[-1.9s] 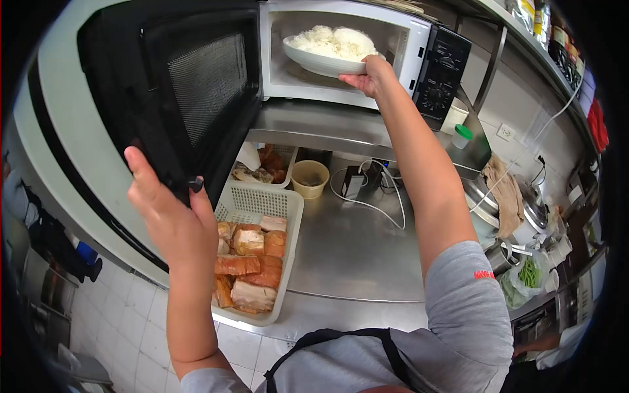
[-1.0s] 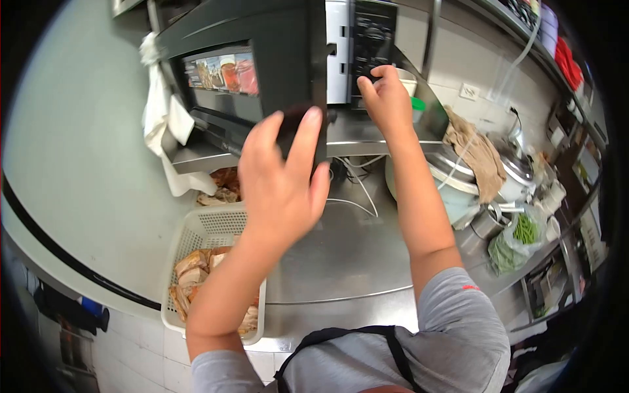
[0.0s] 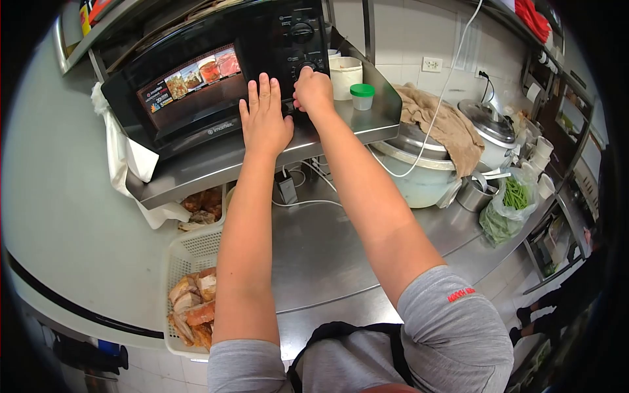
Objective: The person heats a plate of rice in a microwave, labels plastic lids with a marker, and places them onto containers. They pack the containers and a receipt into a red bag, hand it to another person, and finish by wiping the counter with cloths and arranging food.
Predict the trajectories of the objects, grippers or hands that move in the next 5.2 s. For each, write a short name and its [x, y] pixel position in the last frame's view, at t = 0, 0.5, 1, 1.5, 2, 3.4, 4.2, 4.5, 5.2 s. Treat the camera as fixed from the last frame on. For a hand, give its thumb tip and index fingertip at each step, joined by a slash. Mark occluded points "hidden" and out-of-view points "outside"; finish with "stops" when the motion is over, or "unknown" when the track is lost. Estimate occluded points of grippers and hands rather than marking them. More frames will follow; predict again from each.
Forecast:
blue cloth: hidden hidden hidden hidden [580, 199] [553, 171] [545, 182] stops
right hand: [310, 70]/[296, 91] [307, 70]/[293, 83] [303, 75]/[299, 102] [526, 285]/[518, 285] [496, 365]/[503, 357] [546, 184]/[545, 184] [541, 160]/[538, 159] [506, 152]/[503, 158] [548, 179]/[548, 181]

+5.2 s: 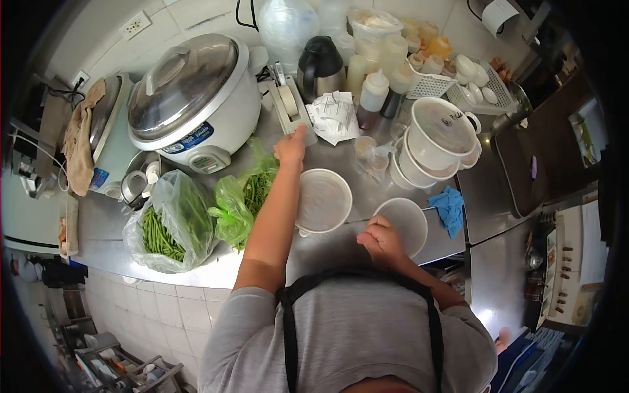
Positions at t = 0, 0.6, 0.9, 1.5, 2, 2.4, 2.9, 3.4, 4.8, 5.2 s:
large white lidded takeout container: [401, 227] [401, 227] [401, 227] [401, 227] [413, 243] [397, 232] stops
left hand: [298, 127]/[299, 137] [330, 145]/[324, 142] [362, 185]/[360, 181] [378, 216]/[373, 209] [397, 234]/[394, 228] [386, 229]/[363, 204] [287, 70]/[279, 61] [288, 61]/[277, 59] [305, 173]/[319, 169] [306, 173]/[320, 168]
right hand: [360, 237]/[365, 240] [419, 237]/[416, 244] [436, 254]/[433, 261] [429, 246]/[433, 242] [435, 249]/[428, 244] [421, 227]/[416, 215] [432, 215]/[443, 202] stops

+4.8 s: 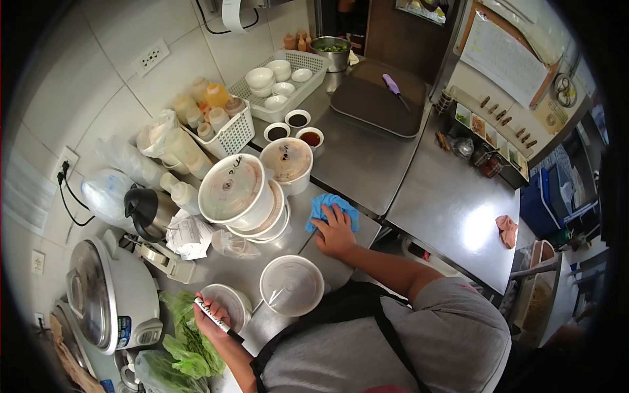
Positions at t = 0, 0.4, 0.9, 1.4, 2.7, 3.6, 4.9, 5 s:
white marker pen: [216, 318] [217, 318] [232, 316] [294, 283] [457, 177] [302, 274] stops
black marker cap: [236, 336] [237, 336] [257, 331] [285, 305] [257, 305] [269, 308] stops
left hand: [193, 303]/[198, 293] [193, 303]/[198, 292] [201, 304]/[204, 294] [271, 293]/[275, 282] [271, 303]/[257, 295] [275, 300]/[270, 297] stops
right hand: [320, 237]/[315, 221] [319, 238]/[314, 222] [321, 229]/[321, 223] [288, 298]/[287, 295] [463, 173]/[477, 124] [290, 276]/[287, 277] [286, 283]/[292, 282] [286, 281]/[293, 280]

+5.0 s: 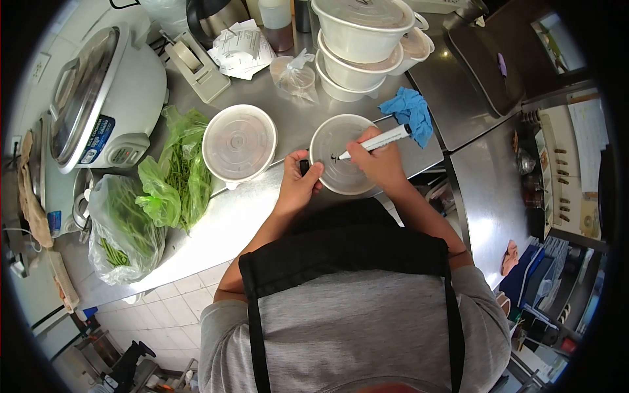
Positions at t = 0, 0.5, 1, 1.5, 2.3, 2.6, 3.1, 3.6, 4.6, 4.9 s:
smaller white lidded takeout container: [240, 143] [240, 143] [240, 143] [240, 143] [241, 142] [256, 148] stops
white marker pen: [374, 142] [380, 137] [389, 130] [396, 129] [345, 117] [269, 136] [263, 140] [268, 129] [278, 119] [283, 116]
black marker cap: [304, 167] [304, 168] [304, 167] [304, 167] [187, 161] [225, 184] [220, 179] stops
left hand: [320, 162]/[307, 154] [321, 162]/[308, 154] [321, 162]/[307, 154] [321, 162]/[307, 154] [200, 155]/[189, 154] [237, 174]/[230, 173] [230, 168]/[227, 168] stops
right hand: [352, 143]/[360, 147] [357, 139]/[363, 142] [364, 136]/[372, 141] [371, 133]/[378, 139] [318, 119]/[322, 120] [246, 144]/[251, 142] [241, 157]/[250, 156] [246, 147]/[256, 147] [257, 133]/[267, 136] [261, 128]/[270, 131]

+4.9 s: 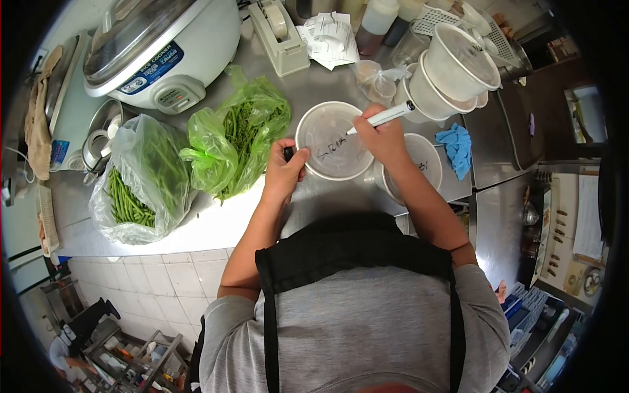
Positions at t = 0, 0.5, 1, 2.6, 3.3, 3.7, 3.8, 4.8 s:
large white lidded takeout container: [416, 167] [416, 167] [416, 167] [416, 167] [406, 156] [389, 129] stops
white marker pen: [381, 118] [361, 129] [374, 87] outside hidden hidden hidden hidden
white paper receipt: hidden hidden hidden hidden [434, 175] [423, 180] stops
right hand: [356, 121]/[363, 127] [326, 136]/[336, 137] [328, 92]/[334, 98] unknown

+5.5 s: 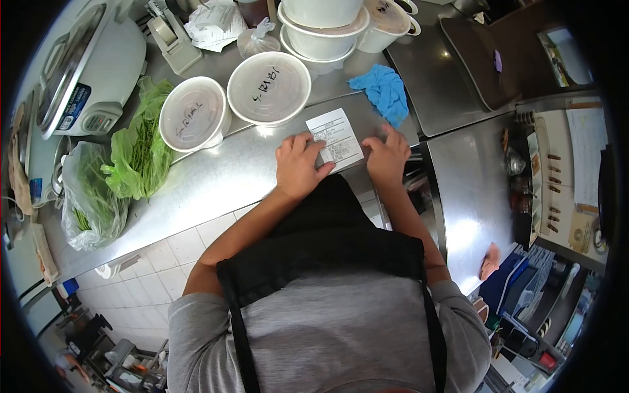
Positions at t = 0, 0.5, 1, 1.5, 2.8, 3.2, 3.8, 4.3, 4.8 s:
right hand: [372, 148]/[367, 145] [349, 157]/[344, 155] [353, 160]/[351, 159] [324, 131]/[317, 103] [359, 137]/[351, 122] [351, 76]/[343, 56] [347, 74]/[344, 50] [357, 31]/[353, 11] [360, 142]/[350, 135]

